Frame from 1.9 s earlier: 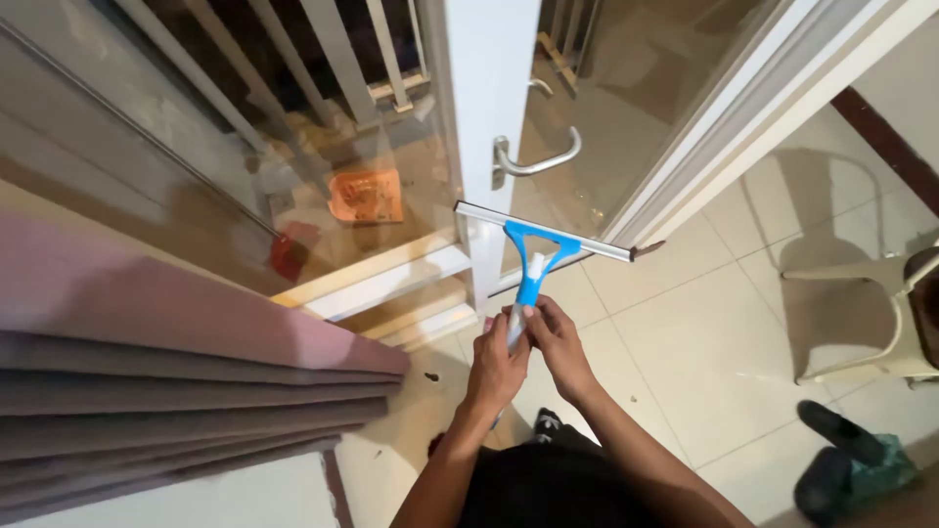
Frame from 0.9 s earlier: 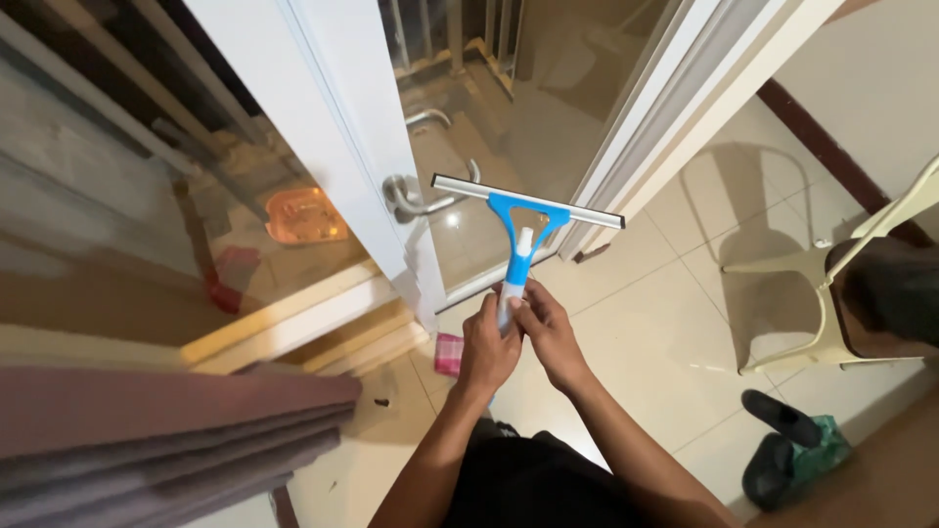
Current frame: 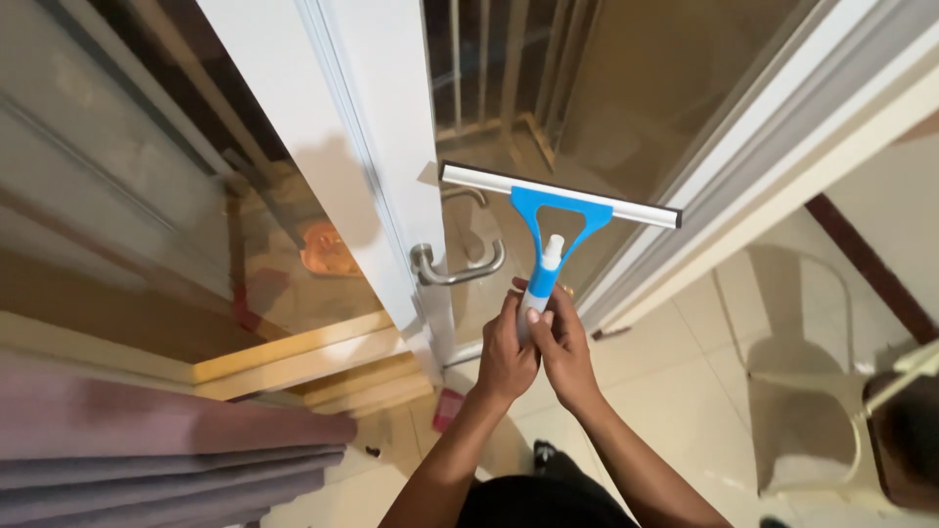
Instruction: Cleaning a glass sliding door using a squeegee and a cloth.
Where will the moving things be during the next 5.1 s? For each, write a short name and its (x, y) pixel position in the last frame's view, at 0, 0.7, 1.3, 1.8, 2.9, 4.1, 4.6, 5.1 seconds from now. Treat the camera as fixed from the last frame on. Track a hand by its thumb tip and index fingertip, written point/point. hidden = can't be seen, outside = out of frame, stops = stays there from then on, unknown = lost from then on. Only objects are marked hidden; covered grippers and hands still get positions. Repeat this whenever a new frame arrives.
blue and white squeegee: (552, 254) (583, 73) outside outside (561, 61) (557, 102) (557, 113) (550, 120)
left hand: (546, 312)/(538, 295) (571, 165)/(559, 140) (603, 38)/(590, 33) (582, 90)/(566, 74) (568, 147)/(559, 152) (572, 176)/(561, 184) (571, 182)/(562, 181) (567, 189)/(555, 183)
right hand: (532, 311)/(527, 281) (598, 152)/(557, 134) outside/(577, 28) (584, 61)/(555, 83) (571, 128)/(547, 139) (565, 158)/(547, 166) (565, 168)/(543, 168) (558, 175)/(539, 173)

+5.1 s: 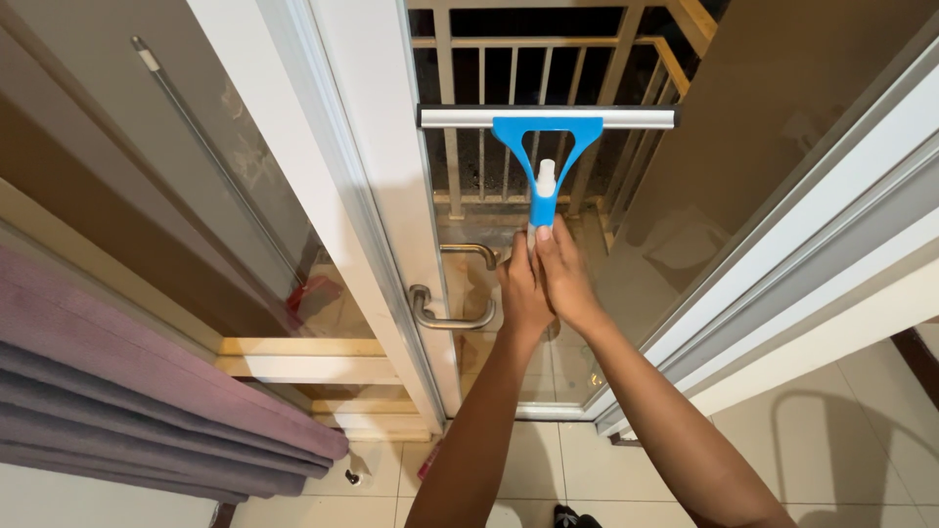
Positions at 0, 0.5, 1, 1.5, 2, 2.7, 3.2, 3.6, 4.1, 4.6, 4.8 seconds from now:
blue and white squeegee: (546, 179) (544, 188) (540, 196) (537, 203) (534, 213) (527, 231) (535, 242) (537, 244) (539, 255) (542, 268) (542, 270)
left hand: (547, 245)/(541, 238) (543, 251)/(537, 254) (541, 258)/(535, 257) (536, 262)/(532, 249) (534, 273)/(532, 267) (529, 284)/(523, 271) (531, 290)/(527, 271) (530, 294)/(529, 274) (539, 301)/(532, 283) (540, 314)/(533, 294) (539, 314)/(532, 295)
right hand: (542, 230)/(532, 227) (541, 235)/(531, 227) (538, 244)/(525, 239) (535, 248)/(522, 250) (533, 257)/(522, 260) (526, 273)/(515, 273) (531, 280)/(524, 287) (535, 284)/(525, 283) (538, 292)/(530, 284) (540, 303)/(531, 295) (540, 303)/(532, 296)

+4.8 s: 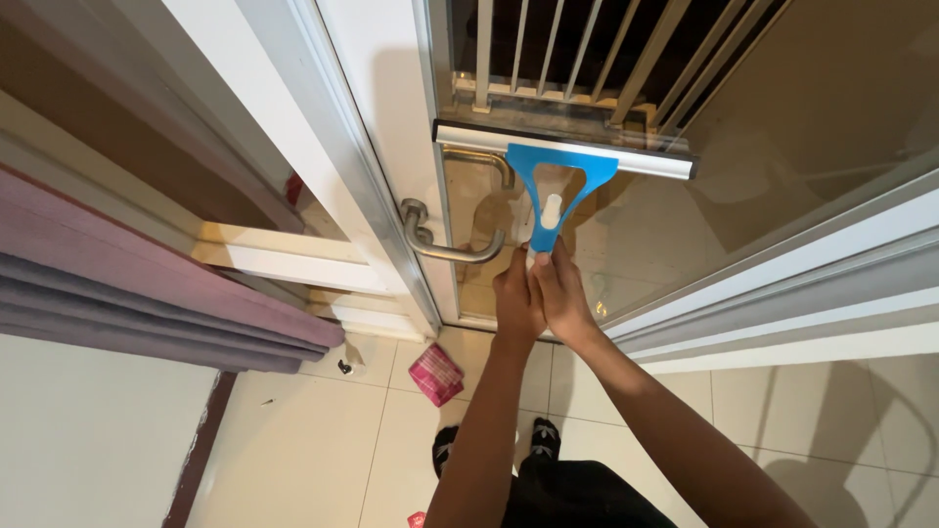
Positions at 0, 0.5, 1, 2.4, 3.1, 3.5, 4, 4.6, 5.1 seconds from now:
blue and white squeegee: (552, 211) (553, 224) (555, 232) (762, 65) outside outside outside (808, 47) (779, 84)
left hand: (537, 264)/(534, 239) (537, 276)/(536, 252) (539, 280)/(541, 259) (714, 175)/(700, 176) (850, 54)/(830, 58) (865, 13)/(842, 25) (836, 98)/(816, 90) (788, 143)/(764, 163) (768, 168)/(741, 181)
right hand: (540, 254)/(534, 240) (542, 263)/(531, 256) (546, 270)/(532, 266) (731, 154)/(698, 151) (874, 23)/(809, 47) outside/(816, 7) (856, 72)/(793, 81) (783, 132)/(740, 157) (766, 157)/(724, 165)

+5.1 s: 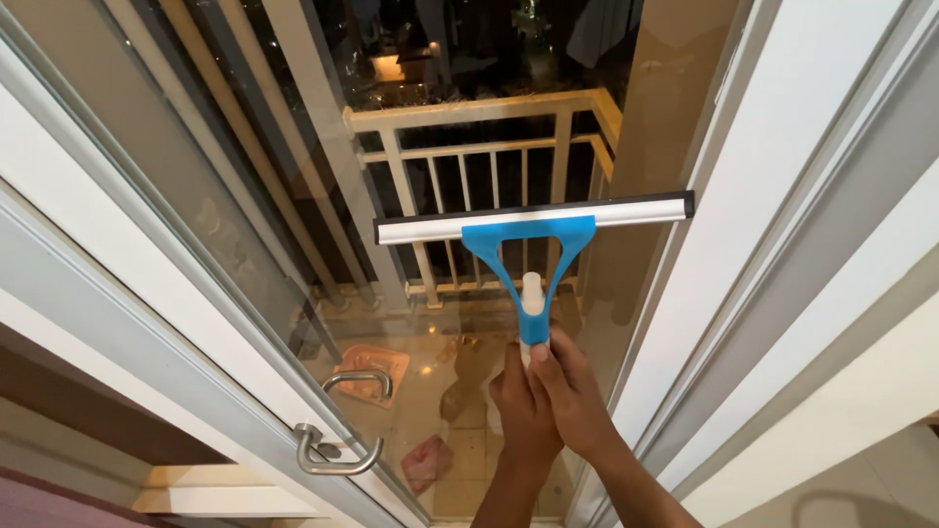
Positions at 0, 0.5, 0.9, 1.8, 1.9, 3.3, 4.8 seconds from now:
blue and white squeegee: (533, 293) (540, 308) (543, 316) (545, 339) (545, 341) (541, 374) (548, 392)
left hand: (541, 356)/(540, 364) (544, 372)/(549, 369) (548, 376)/(551, 372) (552, 397)/(548, 388) (553, 399)/(545, 390) (550, 429)/(545, 417) (544, 437)/(546, 419)
right hand: (536, 348)/(524, 354) (544, 360)/(531, 368) (545, 367)/(530, 372) (549, 386)/(530, 380) (548, 389)/(529, 380) (543, 416)/(526, 417) (546, 430)/(535, 426)

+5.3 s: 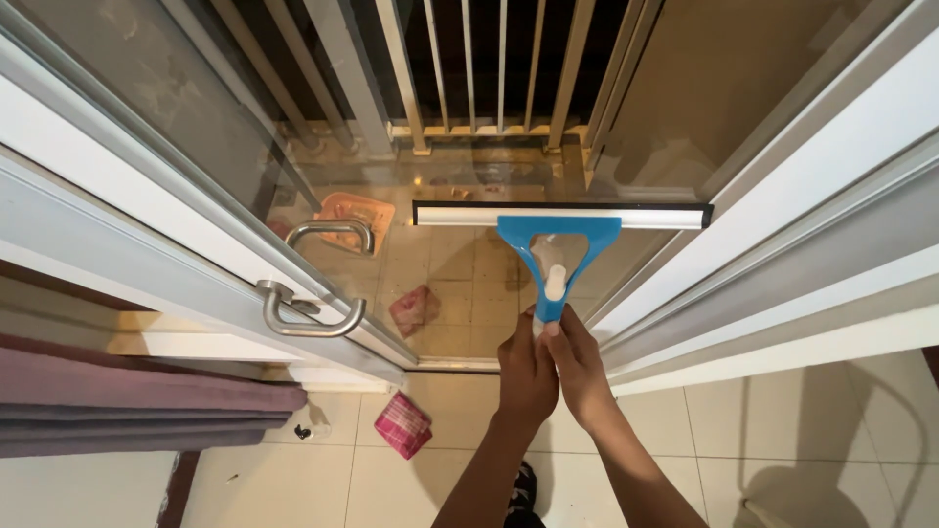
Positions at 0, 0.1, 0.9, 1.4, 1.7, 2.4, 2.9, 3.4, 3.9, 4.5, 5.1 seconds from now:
blue and white squeegee: (555, 282) (554, 284) (544, 288) (542, 294) (540, 296) (540, 299) (538, 305) (532, 313) (528, 319) (525, 326) (504, 319)
left hand: (545, 329)/(548, 303) (544, 330)/(547, 305) (538, 333)/(542, 319) (537, 338)/(538, 321) (535, 340)/(537, 324) (537, 342)/(540, 334) (534, 348)/(536, 335) (529, 357)/(529, 344) (529, 362)/(530, 361) (522, 377)/(525, 382) (505, 385)/(510, 381)
right hand: (548, 323)/(534, 314) (549, 323)/(534, 314) (542, 330)/(527, 323) (540, 334)/(524, 329) (538, 334)/(524, 330) (538, 337)/(524, 334) (536, 342)/(524, 341) (531, 351)/(523, 352) (530, 356)/(523, 363) (528, 365)/(518, 378) (509, 368)/(501, 379)

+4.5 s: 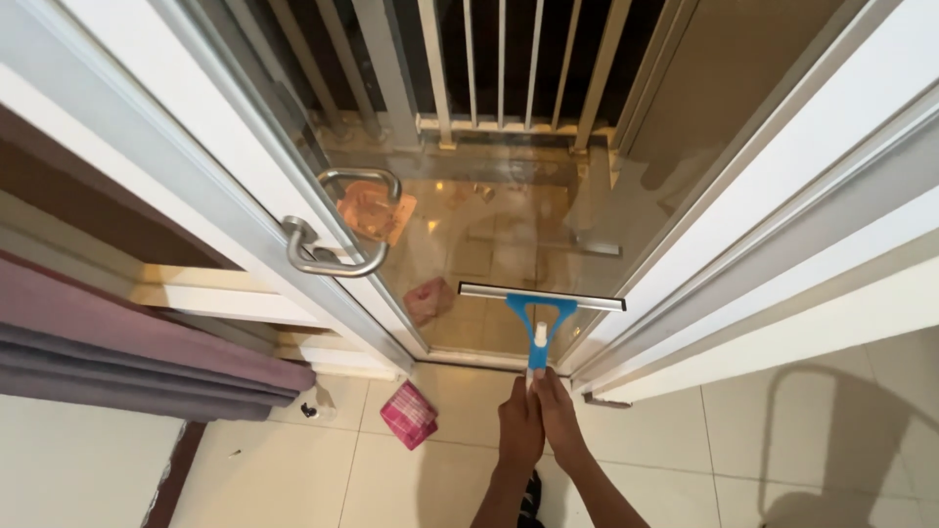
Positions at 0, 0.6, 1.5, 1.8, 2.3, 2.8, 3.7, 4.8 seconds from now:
blue and white squeegee: (540, 334) (521, 322) (409, 154) (355, 75) (379, 107) (385, 133) (347, 157) (327, 162)
left hand: (532, 384)/(535, 389) (515, 385)/(520, 383) (409, 257)/(420, 233) (359, 199)/(363, 167) (369, 195)/(386, 193) (366, 210)/(381, 214) (297, 225)/(308, 213) (299, 236)/(315, 241)
right hand: (539, 372)/(528, 384) (521, 370)/(512, 380) (412, 237)/(409, 204) (354, 173)/(353, 171) (370, 181)/(367, 176) (376, 199)/(371, 193) (326, 215)/(324, 206) (309, 222)/(307, 216)

